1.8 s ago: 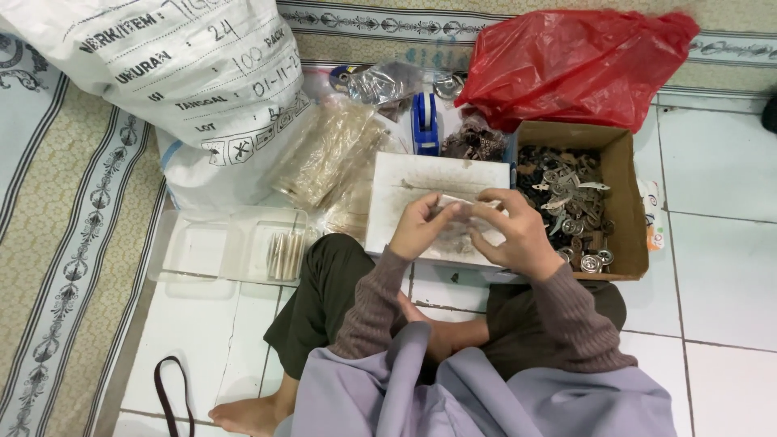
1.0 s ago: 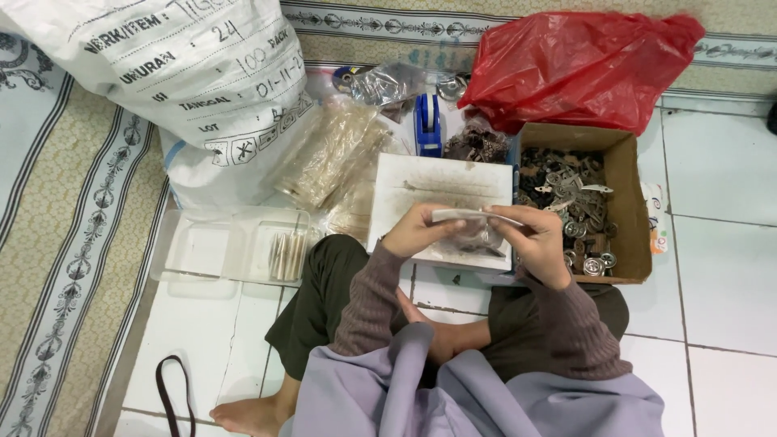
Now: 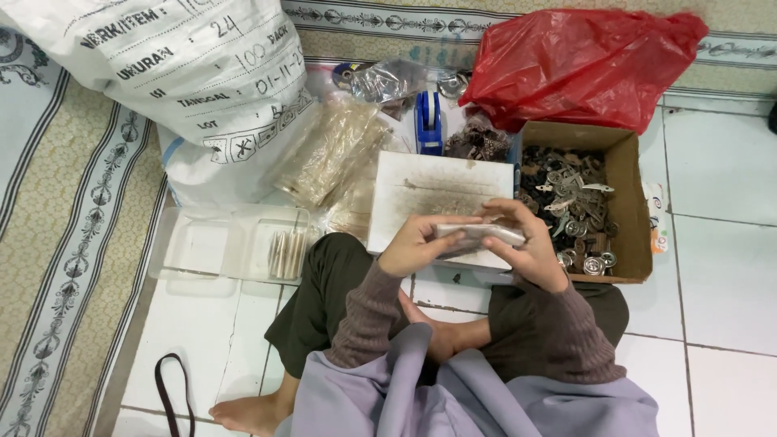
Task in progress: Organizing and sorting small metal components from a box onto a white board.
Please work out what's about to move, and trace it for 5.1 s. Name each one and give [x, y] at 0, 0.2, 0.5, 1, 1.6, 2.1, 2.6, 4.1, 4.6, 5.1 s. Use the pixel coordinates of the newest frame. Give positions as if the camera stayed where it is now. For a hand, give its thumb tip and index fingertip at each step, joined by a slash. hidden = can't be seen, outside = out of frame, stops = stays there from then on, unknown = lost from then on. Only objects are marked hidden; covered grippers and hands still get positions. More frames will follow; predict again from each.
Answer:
small clear packet of round metal parts: [474, 239] [469, 244] [470, 244] [453, 236] [464, 237] [457, 239] [462, 238] [464, 224] [454, 221] [398, 210]
left hand: [460, 238]/[472, 222] [461, 240]/[473, 223] [454, 234]/[467, 236] [447, 232]/[450, 235] [450, 223]/[459, 217] [450, 224]/[457, 221] [455, 230]/[461, 219] [459, 219]/[460, 212] [448, 214]/[446, 208] [386, 200]/[385, 203]
right hand: [482, 240]/[486, 205] [482, 232]/[478, 216] [486, 228]/[483, 219] [479, 227]/[456, 225] [484, 230]/[480, 210] [491, 221]/[473, 222] [490, 234]/[478, 221] [487, 215]/[483, 187] [472, 210]/[463, 204] [449, 154]/[454, 151]

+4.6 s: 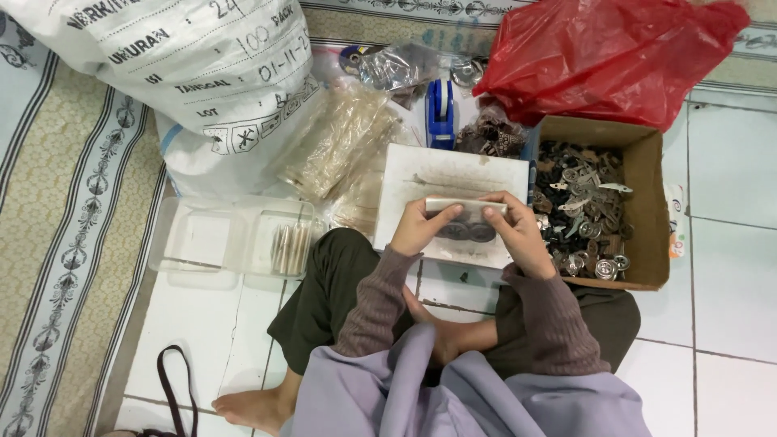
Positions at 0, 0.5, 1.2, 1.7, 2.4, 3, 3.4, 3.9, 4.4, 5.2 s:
small clear packet of round metal parts: [466, 220] [407, 203] [424, 207] [423, 211] [424, 213] [421, 211] [421, 200] [437, 211] [442, 217] [443, 227]
piece of clear tape: hidden hidden hidden [449, 138] [450, 142] [468, 142] [463, 192] [439, 207] [446, 212] hidden
left hand: [460, 212]/[458, 205] [395, 192]/[394, 195] [416, 195]/[415, 197] [416, 202]/[415, 201] [419, 205]/[416, 204] [415, 202]/[412, 201] [417, 191]/[414, 190] [437, 207]/[435, 204] [440, 212]/[441, 216] [430, 221]/[436, 227]
right hand: [486, 209]/[477, 202] [462, 146]/[467, 143] [451, 126]/[456, 129] [449, 128]/[455, 130] [445, 148]/[451, 151] [465, 143]/[465, 138] [463, 195]/[464, 186] [441, 213]/[438, 206] [448, 215]/[447, 209] [440, 226]/[488, 180]

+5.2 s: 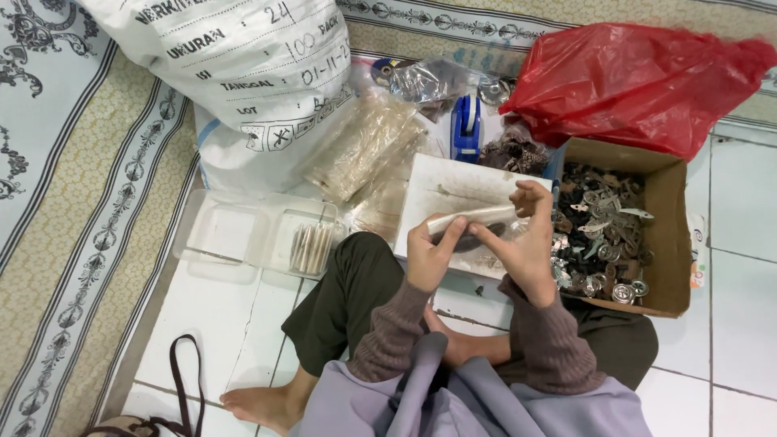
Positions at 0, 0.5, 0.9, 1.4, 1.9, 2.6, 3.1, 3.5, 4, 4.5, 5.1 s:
small clear packet of round metal parts: [474, 227] [488, 240] [479, 235] [480, 234] [478, 234] [432, 225] [333, 240] [260, 242] [279, 238] [289, 233] [289, 236]
left hand: [462, 220]/[466, 227] [481, 235]/[482, 234] [476, 231]/[471, 223] [460, 223]/[463, 218] [445, 217]/[456, 215] [419, 232]/[419, 214] [330, 250]/[329, 241] [262, 253]/[263, 252] [285, 245]/[283, 245] [282, 229]/[283, 226] [284, 234]/[288, 229]
right hand: [470, 226]/[520, 185] [491, 229]/[493, 223] [503, 215]/[490, 210] [501, 211]/[499, 221] [503, 211]/[495, 214] [447, 219]/[446, 212] [350, 228]/[343, 223] [290, 217]/[287, 207] [307, 233]/[302, 222] [311, 228]/[292, 218] [313, 224]/[291, 220]

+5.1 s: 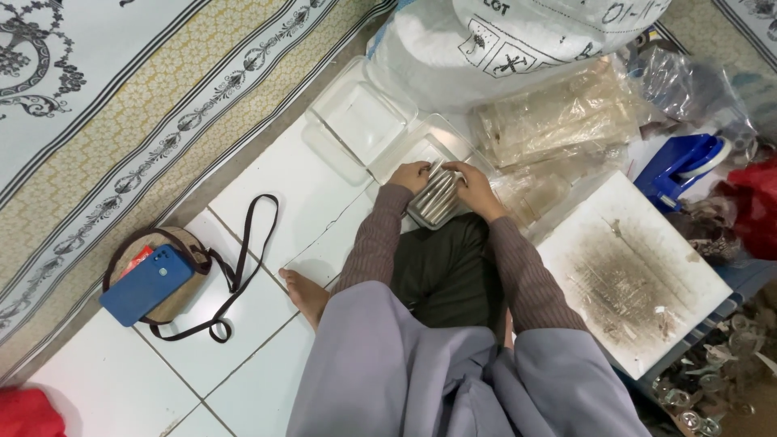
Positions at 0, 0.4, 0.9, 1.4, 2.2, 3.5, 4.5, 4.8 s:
brown patterned batik cloth: [707, 231] [707, 231] [707, 231] [707, 231] [678, 248] [658, 275] [650, 318] [648, 319]
left hand: [425, 171]/[428, 165] [430, 173]/[426, 169] [430, 185]/[426, 179] [466, 194]/[455, 167] [689, 296]/[690, 273] [682, 318]/[677, 305] outside outside/[704, 436]
right hand: [461, 182]/[443, 164] [461, 183]/[448, 164] [464, 185]/[452, 162] [501, 192]/[507, 167] [717, 294]/[716, 290] [699, 357]/[704, 335] outside outside

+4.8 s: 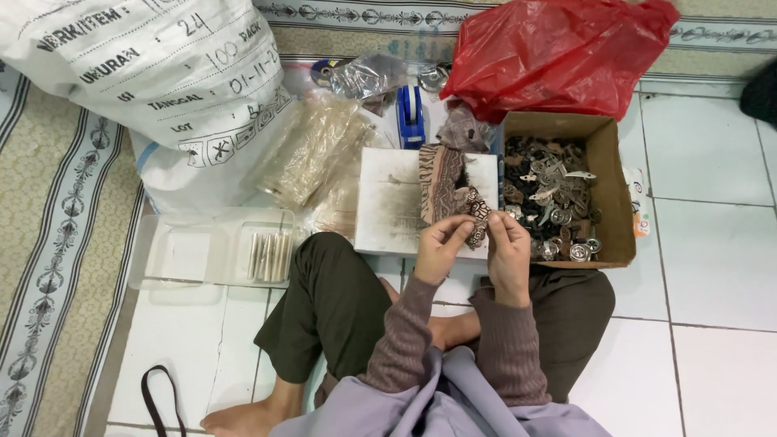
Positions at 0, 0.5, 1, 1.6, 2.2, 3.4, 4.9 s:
brown patterned batik cloth: [449, 191] [446, 206] [449, 216] [446, 214] [444, 227] stops
left hand: [470, 226]/[474, 222] [470, 230]/[475, 224] [458, 222]/[450, 243] [431, 222]/[443, 221] [418, 226]/[435, 215] [433, 231]/[437, 243] [438, 235]/[458, 237]
right hand: [493, 213]/[482, 226] [493, 236]/[484, 246] [519, 217]/[514, 250] [563, 235]/[485, 211] [554, 231]/[479, 218] [529, 257]/[468, 219] [514, 244]/[452, 257]

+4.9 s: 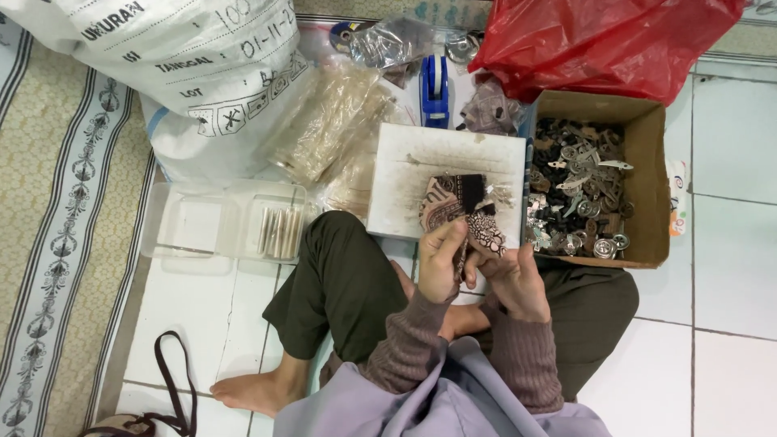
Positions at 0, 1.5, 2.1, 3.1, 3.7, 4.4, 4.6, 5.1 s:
brown patterned batik cloth: [463, 216] [460, 217] [463, 209] [460, 220] [508, 237] [471, 213] [471, 216] [463, 216]
left hand: [455, 225]/[477, 229] [444, 218]/[457, 232] [479, 236]/[493, 235] [462, 225]/[469, 211] [373, 222]/[447, 185] [405, 242]/[475, 235] [449, 252]/[492, 245] [483, 241]/[472, 237]
right hand: [537, 240]/[469, 249] [518, 240]/[478, 259] [489, 236]/[493, 216] [514, 227]/[516, 206] [588, 224]/[573, 219] [497, 234]/[506, 210] [505, 237]/[506, 220] [508, 236]/[511, 207]

